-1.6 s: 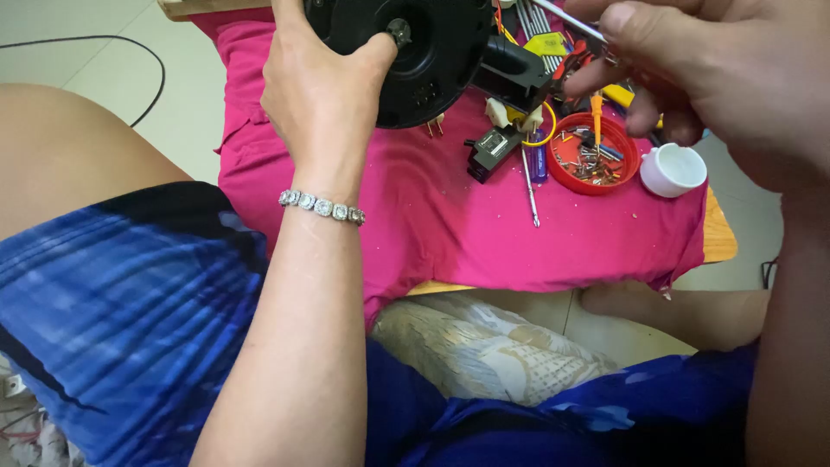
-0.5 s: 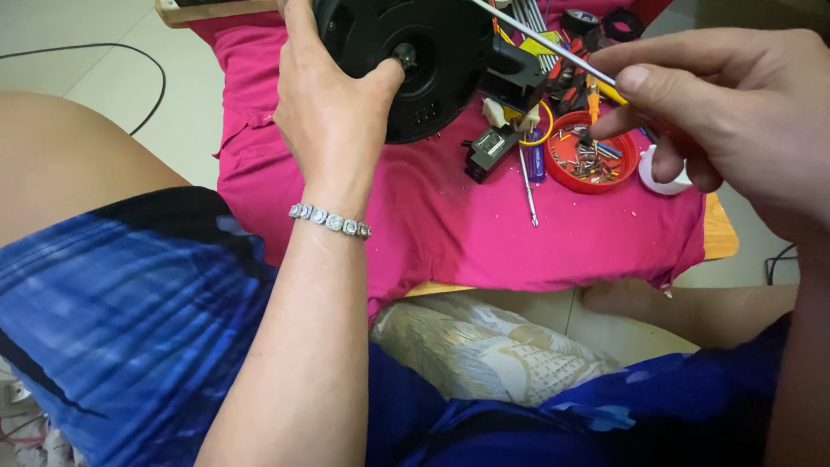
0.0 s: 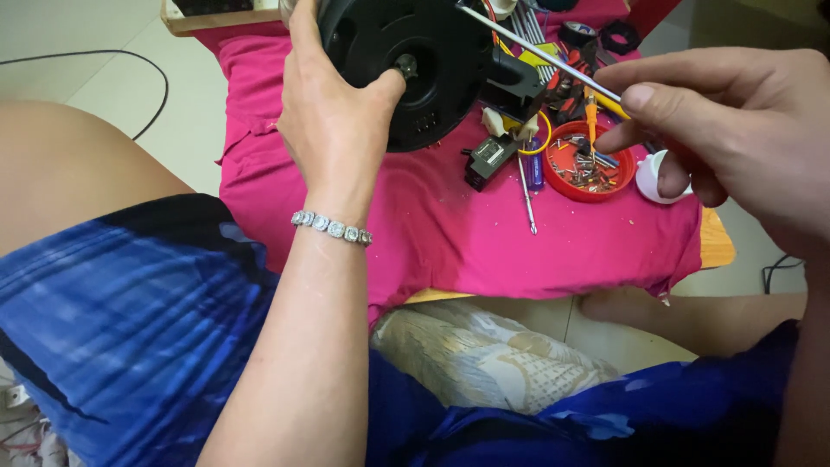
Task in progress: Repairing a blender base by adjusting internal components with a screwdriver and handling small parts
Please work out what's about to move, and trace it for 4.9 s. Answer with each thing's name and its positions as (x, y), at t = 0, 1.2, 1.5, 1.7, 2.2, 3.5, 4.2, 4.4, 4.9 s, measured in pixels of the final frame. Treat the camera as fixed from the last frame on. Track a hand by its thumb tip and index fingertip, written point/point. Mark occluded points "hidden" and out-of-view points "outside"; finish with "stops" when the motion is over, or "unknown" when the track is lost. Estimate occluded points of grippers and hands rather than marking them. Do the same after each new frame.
clear blender jar with black base: (399, 54) (401, 63) (401, 63) (401, 63) (401, 63) (401, 63) (401, 63) (410, 60) (421, 67)
long screwdriver with red handle: (617, 100) (635, 160) (624, 168) (613, 173) (609, 178) (590, 202) (611, 184) (630, 184) (617, 236)
small silver screw: (460, 8) (458, 50) (443, 62) (442, 72) (447, 77) (430, 63) (481, 22) (514, 22) (519, 91)
left hand: (385, 84)/outside (442, 72)/(416, 39) (420, 66)/(415, 45) (422, 74)/(418, 54) (448, 95)/(433, 64) (410, 71)/(415, 48) (419, 93)/(387, 17) (431, 149)/(341, 41) (420, 164)/(383, 62)
right hand: (639, 98)/(613, 74) (670, 160)/(629, 142) (656, 164)/(613, 147) (647, 172)/(604, 154) (642, 181)/(601, 162) (618, 205)/(577, 182) (647, 192)/(605, 169) (665, 196)/(625, 174) (648, 247)/(609, 234)

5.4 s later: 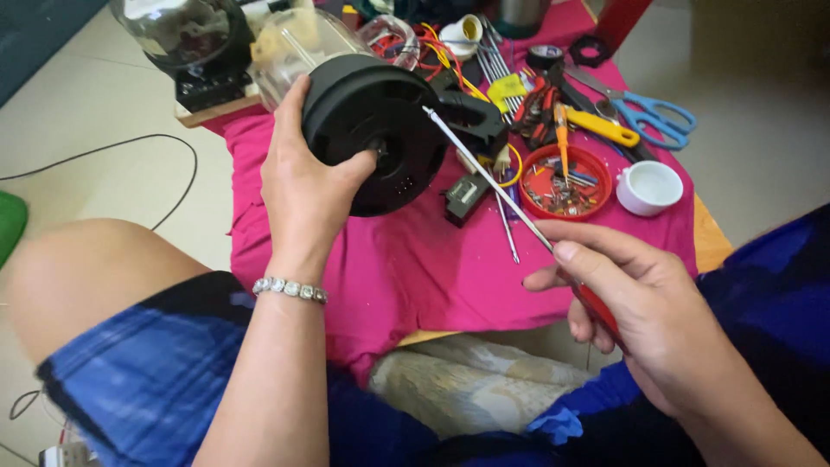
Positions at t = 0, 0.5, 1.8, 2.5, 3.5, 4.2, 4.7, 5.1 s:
clear blender jar with black base: (361, 114) (355, 105) (349, 115) (343, 113) (335, 118) stops
long screwdriver with red handle: (541, 239) (526, 178) (516, 156) (533, 168) (535, 208) stops
small silver screw: (425, 109) (400, 56) (396, 72) (414, 94) hidden hidden hidden hidden
left hand: (360, 161)/(301, 79) (354, 139)/(287, 64) (360, 144)/(292, 67) (360, 163)/(300, 76) (364, 182)/(304, 91) (368, 190)/(310, 96) (370, 190)/(314, 99) (369, 194)/(312, 102)
right hand: (567, 251)/(537, 228) (547, 184)/(519, 166) (534, 156)/(511, 146) (549, 181)/(526, 168) (527, 231)/(529, 222) (558, 203)/(514, 231) (567, 181)/(543, 249) (556, 218)/(540, 228)

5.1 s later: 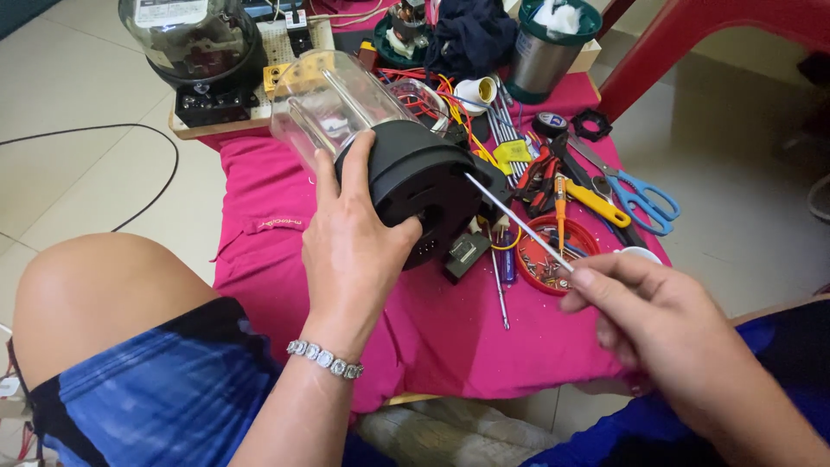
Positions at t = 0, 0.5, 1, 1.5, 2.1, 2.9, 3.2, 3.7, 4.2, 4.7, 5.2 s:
long screwdriver with red handle: (567, 267) (568, 268) (563, 279) (559, 278) (561, 279) (558, 280) (553, 283) (551, 286) (549, 291) (553, 291) (557, 289)
right hand: (587, 277)/(567, 283) (581, 297)/(571, 263) (568, 309)/(556, 280) (589, 295)/(561, 297) (600, 282)/(579, 308) (564, 314)/(560, 282) (587, 288)/(552, 287) (587, 288)/(553, 295) (557, 318)/(543, 280) (560, 317)/(540, 274) (584, 289)/(545, 269)

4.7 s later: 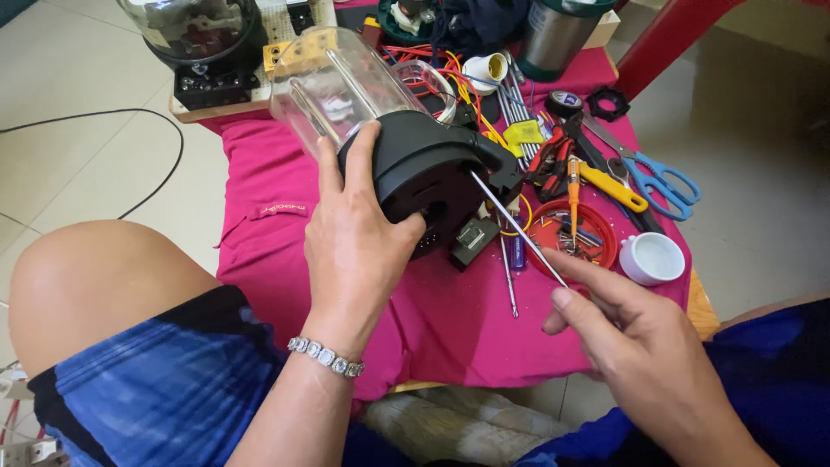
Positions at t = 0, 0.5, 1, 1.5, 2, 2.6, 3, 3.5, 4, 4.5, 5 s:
long screwdriver with red handle: (558, 278) (562, 275) (560, 301) (600, 318) (599, 333) (594, 331) (599, 328) (597, 325) (569, 326) (587, 323) (602, 326)
left hand: (407, 225)/(370, 124) (411, 226)/(371, 126) (407, 237)/(376, 141) (399, 246)/(372, 151) (470, 239)/(499, 192) (545, 276)/(548, 252) (554, 254)/(551, 248) (550, 230)/(547, 223) (505, 214)/(516, 205) (510, 223)/(520, 214) (551, 235)/(555, 230)
right hand: (564, 304)/(544, 260) (589, 275)/(549, 255) (570, 318)/(547, 301) (604, 328)/(579, 317) (605, 342)/(578, 328) (593, 340)/(574, 321) (597, 340)/(579, 318) (594, 340)/(577, 318) (571, 347)/(554, 326) (586, 341)/(571, 328) (603, 340)/(582, 328)

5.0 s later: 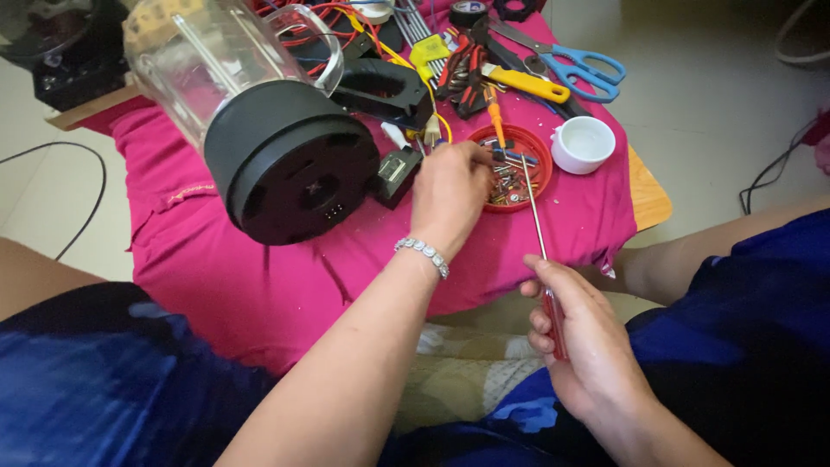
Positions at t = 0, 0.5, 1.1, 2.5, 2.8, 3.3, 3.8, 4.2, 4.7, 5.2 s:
long screwdriver with red handle: (543, 253) (541, 250) (538, 250) (503, 261) (500, 262) stops
left hand: (480, 171)/(485, 166) (493, 163)/(493, 158) (478, 159)/(477, 159) (411, 136)/(419, 119) (417, 140)/(426, 124) (415, 136)/(423, 118) (419, 139)/(432, 119) (420, 140)/(432, 119) (427, 144)/(435, 124) (428, 146)/(435, 132)
right hand: (545, 267)/(526, 260) (543, 263)/(523, 257) (540, 264)/(520, 257) (503, 284)/(489, 269) (502, 287)/(487, 271) (502, 287)/(483, 274) stops

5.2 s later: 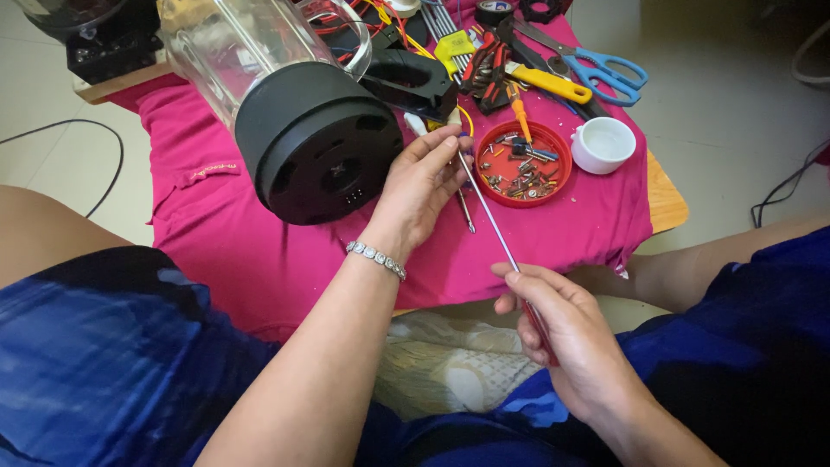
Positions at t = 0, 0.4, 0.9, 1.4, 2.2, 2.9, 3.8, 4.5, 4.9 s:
long screwdriver with red handle: (511, 261) (515, 260) (549, 250) (545, 248) (545, 249) (549, 247) (542, 252) stops
left hand: (449, 142)/(456, 129) (447, 142)/(454, 130) (502, 177)/(496, 174) (474, 116)/(479, 124) (493, 168)/(501, 158) (484, 163)/(491, 165) (501, 180)/(480, 172) (479, 156)/(485, 144) (477, 146)/(488, 132)
right hand: (519, 277)/(493, 269) (521, 275)/(496, 268) (555, 267)/(531, 259) (551, 266)/(527, 259) (551, 265)/(526, 258) (556, 264)/(530, 256) (548, 267)/(522, 261) (546, 261)/(522, 257) (546, 260)/(523, 255)

